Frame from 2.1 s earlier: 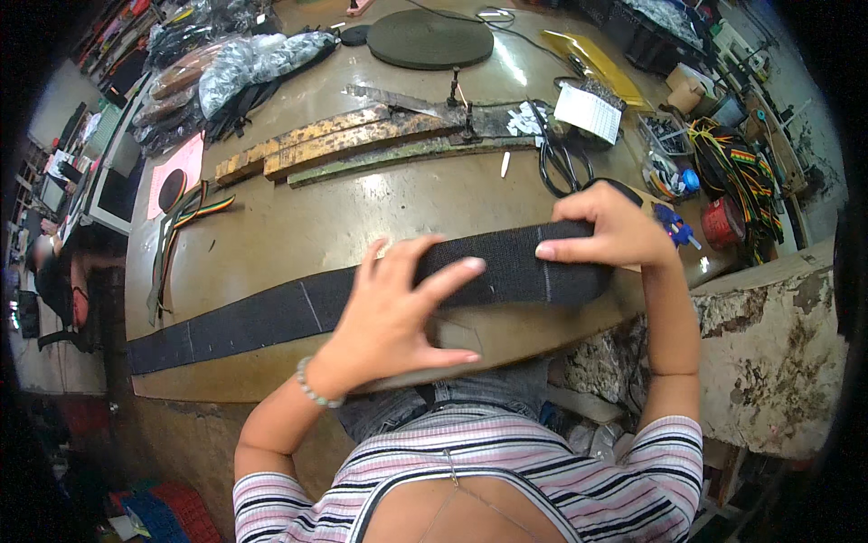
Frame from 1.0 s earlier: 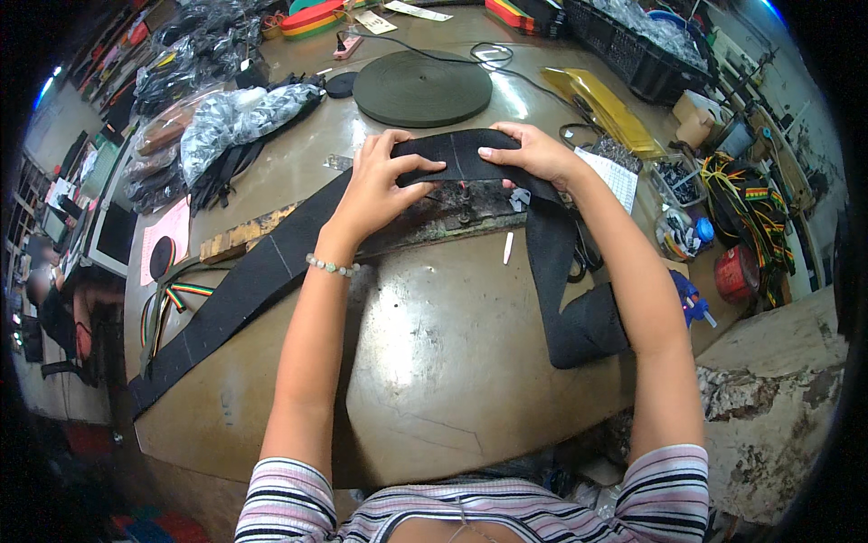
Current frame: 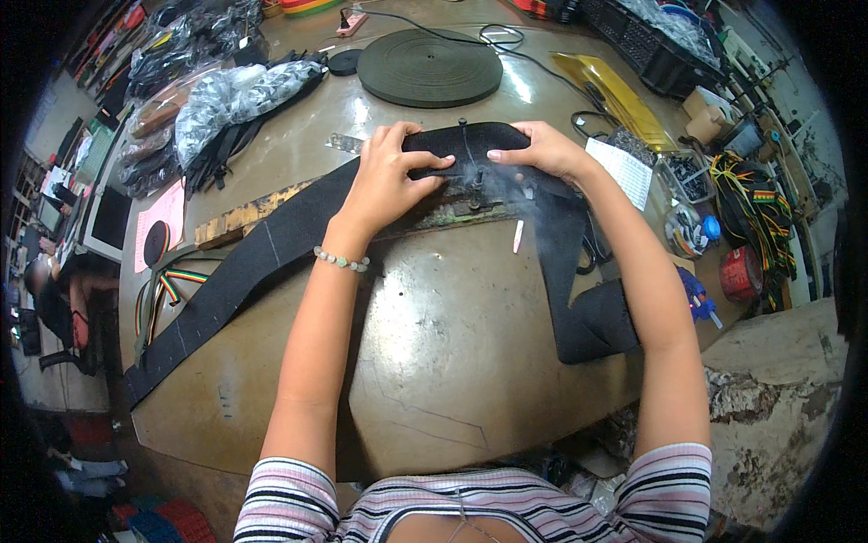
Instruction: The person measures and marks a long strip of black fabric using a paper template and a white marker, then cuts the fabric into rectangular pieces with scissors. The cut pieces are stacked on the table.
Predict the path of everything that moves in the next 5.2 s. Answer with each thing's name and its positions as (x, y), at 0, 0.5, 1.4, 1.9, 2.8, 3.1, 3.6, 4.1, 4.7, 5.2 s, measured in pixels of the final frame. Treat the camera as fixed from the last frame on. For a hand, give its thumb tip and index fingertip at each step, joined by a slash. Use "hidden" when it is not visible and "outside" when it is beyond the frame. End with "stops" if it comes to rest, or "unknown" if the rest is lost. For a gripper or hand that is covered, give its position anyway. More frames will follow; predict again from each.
long black fabric strip: (275, 244) (275, 241) (273, 238) (270, 236) (271, 231) (271, 228) (276, 223) (311, 335) stops
roll of black fabric: (601, 319) (601, 319) (601, 319) (601, 319) (601, 319) (601, 319) (601, 318) (607, 301) (626, 303) (599, 273)
left hand: (436, 181)/(445, 163) (437, 180)/(445, 163) (438, 177)/(448, 158) (438, 175)/(436, 164) (438, 179)/(434, 164) (438, 178)/(427, 172) (438, 181)/(429, 174) (514, 348)/(520, 311) (421, 214)/(431, 201) (523, 313)/(527, 291)
right hand: (487, 159)/(486, 152) (487, 159)/(486, 152) (488, 141)/(490, 152) (484, 150)/(492, 161) (496, 164)/(496, 169) (501, 171)/(501, 175) (502, 171)/(500, 172) (686, 245)/(677, 214) (551, 290)/(564, 284) (591, 307)/(622, 236)

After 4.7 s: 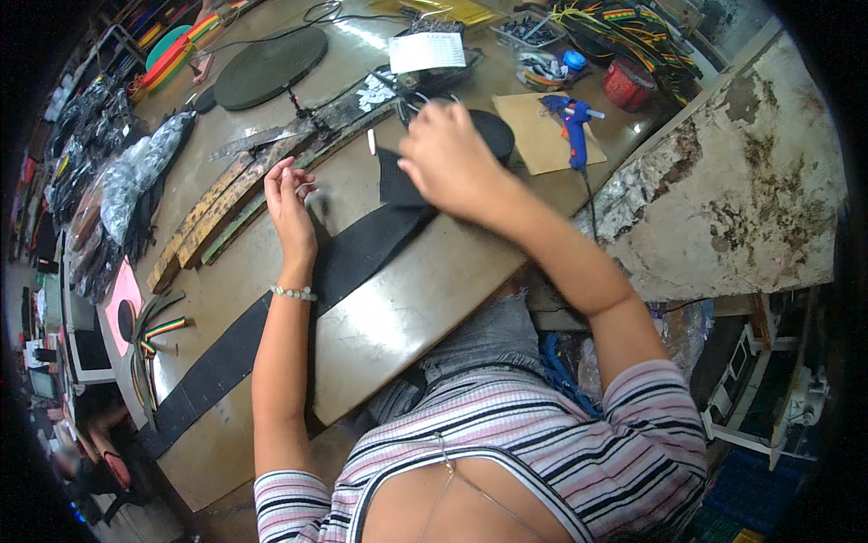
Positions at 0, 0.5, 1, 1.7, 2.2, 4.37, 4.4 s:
roll of black fabric: (486, 140) (462, 134) (347, 158) (337, 180) (341, 187) (345, 192) (345, 193)
left hand: (289, 168)/(296, 157) (401, 196)/(396, 177) (373, 191)/(301, 140) (352, 206)/(304, 135) (349, 216)/(329, 173) (358, 204)/(337, 177) (358, 204)/(337, 178)
right hand: (410, 163)/(418, 153) (464, 164)/(450, 92) (353, 170)/(393, 113) (364, 146)/(371, 152) (411, 87)/(422, 85) (362, 161)/(363, 156) (361, 162)/(362, 157)

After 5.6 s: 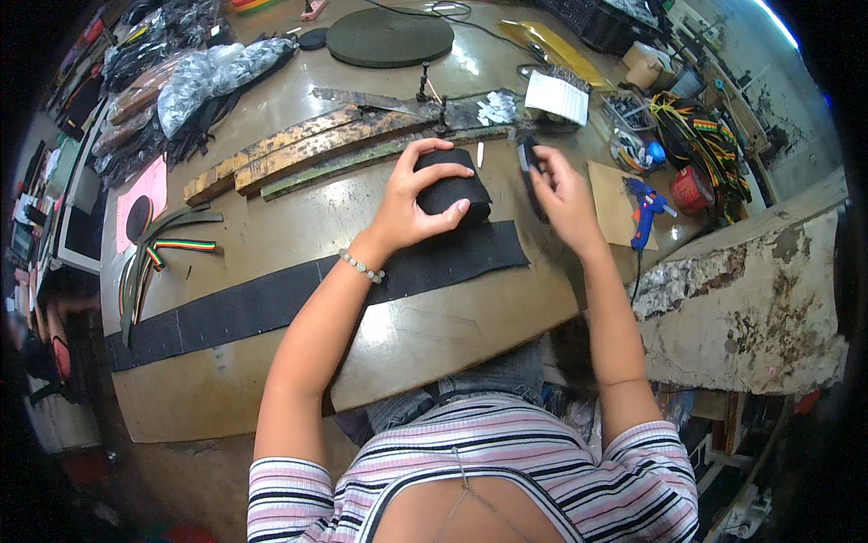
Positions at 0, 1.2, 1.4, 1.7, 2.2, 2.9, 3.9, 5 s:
long black fabric strip: (298, 291) (298, 291) (298, 291) (298, 291) (298, 291) (298, 291) (300, 311) (278, 197)
roll of black fabric: (452, 189) (452, 183) (446, 179) (451, 179) (456, 183) (509, 182) (428, 28) (428, 28)
black-handled scissors: (530, 170) (506, 180) (484, 182) (487, 180) (517, 184) hidden (578, 221) (578, 221)
left hand: (461, 208)/(464, 174) (466, 206)/(447, 147) (469, 204)/(434, 134) (468, 207)/(423, 123) (467, 207)/(429, 126) (501, 222)/(475, 136) (429, 301)/(410, 240) (387, 143)/(433, 106)
right hand: (522, 170)/(534, 155) (500, 203)/(514, 178) (494, 206)/(508, 182) (495, 209)/(507, 189) (511, 204)/(523, 187) (513, 235)/(517, 146) (427, 263)/(426, 227) (535, 101)/(504, 80)

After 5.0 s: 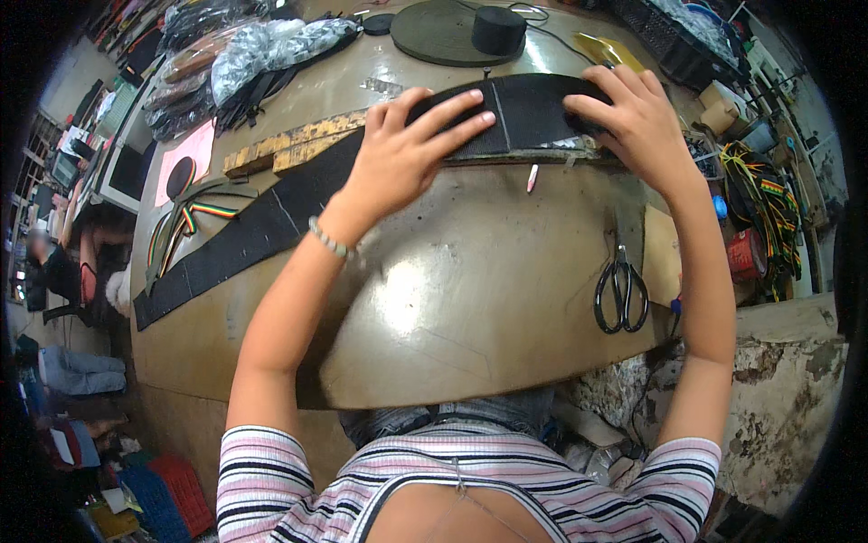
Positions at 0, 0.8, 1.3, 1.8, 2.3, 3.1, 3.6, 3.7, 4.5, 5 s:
long black fabric strip: (325, 176) (326, 145) (324, 143) (324, 149) (324, 153) (325, 152) (321, 158) (322, 158) (317, 168) (291, 190)
left hand: (432, 151)/(486, 119) (428, 116)/(476, 98) (454, 111)/(476, 91) (449, 118)/(475, 99) (450, 122)/(476, 105) (450, 122)/(474, 107) (447, 118)/(466, 103) (447, 119)/(466, 104) (440, 125)/(452, 108) (437, 130)/(436, 116)
right hand: (600, 131)/(568, 102) (566, 105)/(531, 94) (545, 107)/(517, 88) (542, 107)/(512, 97) (550, 111)/(512, 103) (549, 112)/(514, 105) (547, 116)/(523, 97) (547, 118)/(522, 99) (557, 137)/(523, 117) (562, 146)/(528, 126)

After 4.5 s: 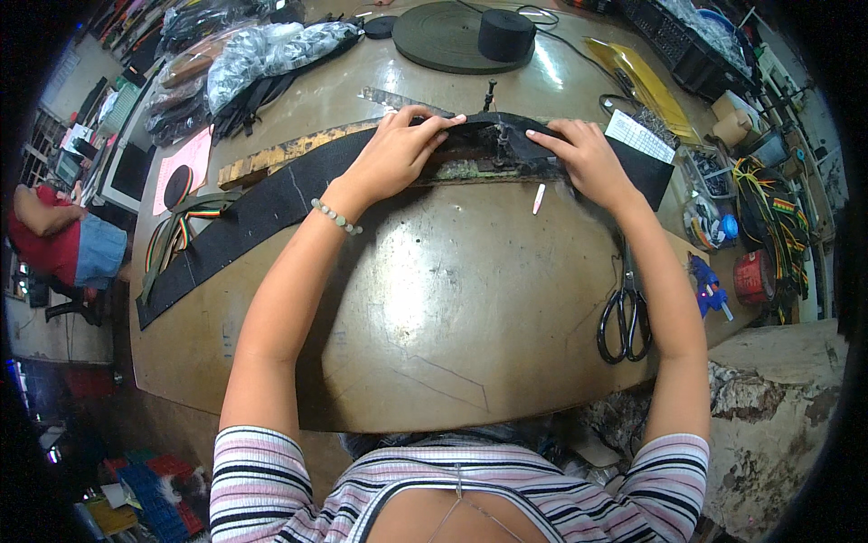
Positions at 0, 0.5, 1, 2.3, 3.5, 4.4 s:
long black fabric strip: (319, 174) (291, 199) (267, 211) (393, 137) (430, 118) (428, 125)
rectangular black fabric piece: hidden (597, 164) (595, 163) (470, 326) stops
left hand: (442, 140)/(455, 121) (438, 145)/(438, 129) (442, 141)/(439, 127) (440, 163)/(417, 78) (441, 132)/(477, 111) (440, 136)/(477, 117)
right hand: (566, 153)/(530, 131) (571, 162)/(536, 141) (582, 167)/(543, 145) (529, 110)/(491, 75) (566, 118)/(526, 107) (569, 124)/(527, 119)

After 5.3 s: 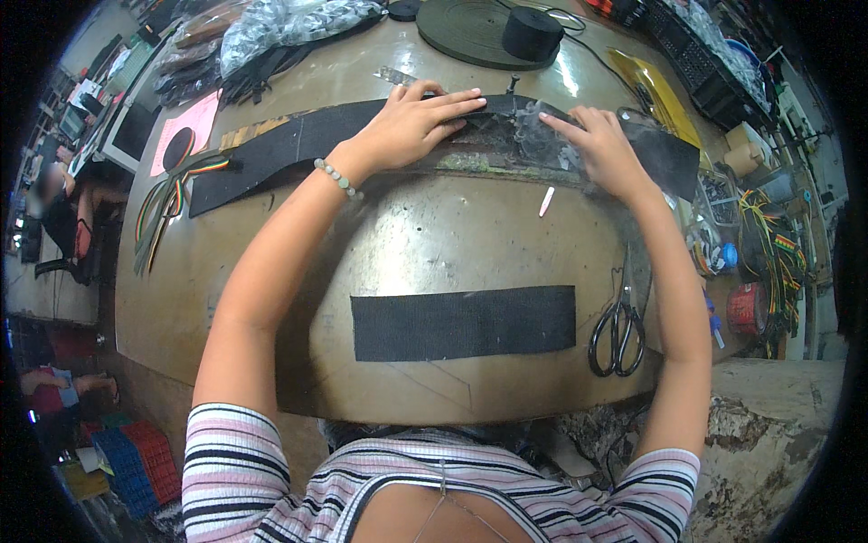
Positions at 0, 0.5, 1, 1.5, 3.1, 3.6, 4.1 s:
long black fabric strip: (434, 119) (387, 137) (319, 143) (319, 138) (452, 76) (498, 41) (433, 95)
rectangular black fabric piece: hidden hidden (618, 168) (626, 149) (476, 314) stops
left hand: (451, 126)/(482, 103) (455, 142)/(481, 113) (461, 144)/(478, 118) (466, 126)/(474, 105) (425, 122)/(458, 76) (461, 82)/(494, 38) (358, 161)/(360, 102)
right hand: (582, 141)/(543, 114) (587, 160)/(547, 134) (590, 166)/(549, 139) (589, 145)/(546, 118) (617, 96)/(589, 51) unknown

